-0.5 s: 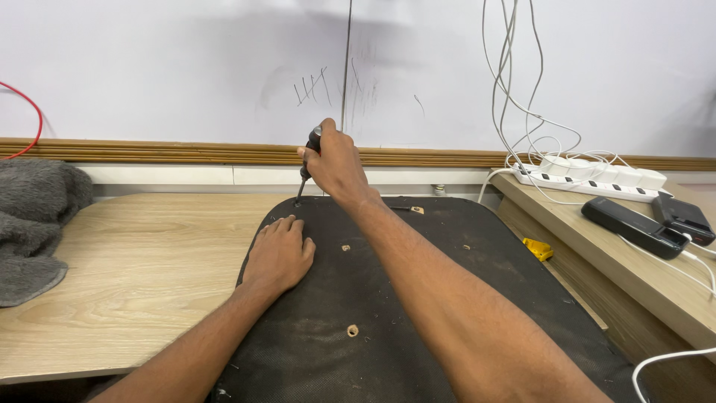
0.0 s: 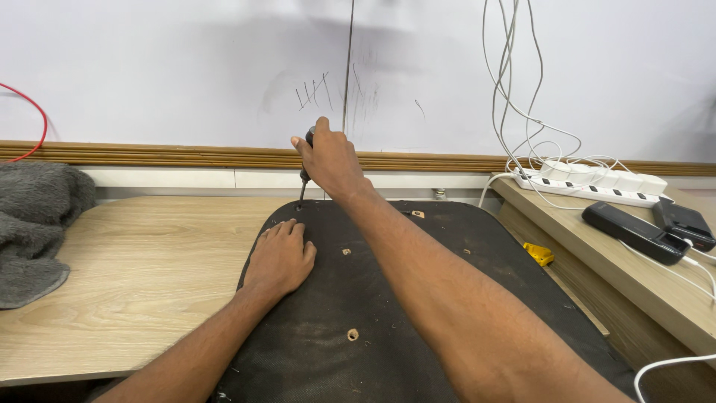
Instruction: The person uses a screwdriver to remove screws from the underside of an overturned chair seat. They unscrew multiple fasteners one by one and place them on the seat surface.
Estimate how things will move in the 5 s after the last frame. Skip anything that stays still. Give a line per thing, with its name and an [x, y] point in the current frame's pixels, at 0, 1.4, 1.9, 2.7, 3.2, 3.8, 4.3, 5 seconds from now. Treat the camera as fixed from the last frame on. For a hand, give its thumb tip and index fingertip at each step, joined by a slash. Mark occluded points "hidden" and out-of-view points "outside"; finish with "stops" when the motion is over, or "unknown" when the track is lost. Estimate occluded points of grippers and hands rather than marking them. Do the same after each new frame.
right hand: [296, 141]/[317, 143] [311, 149]/[322, 151] [305, 144]/[320, 132] [302, 145]/[308, 142] [297, 142]/[301, 141] [300, 145]/[306, 149] [308, 144]/[316, 145] [303, 137]/[307, 136]

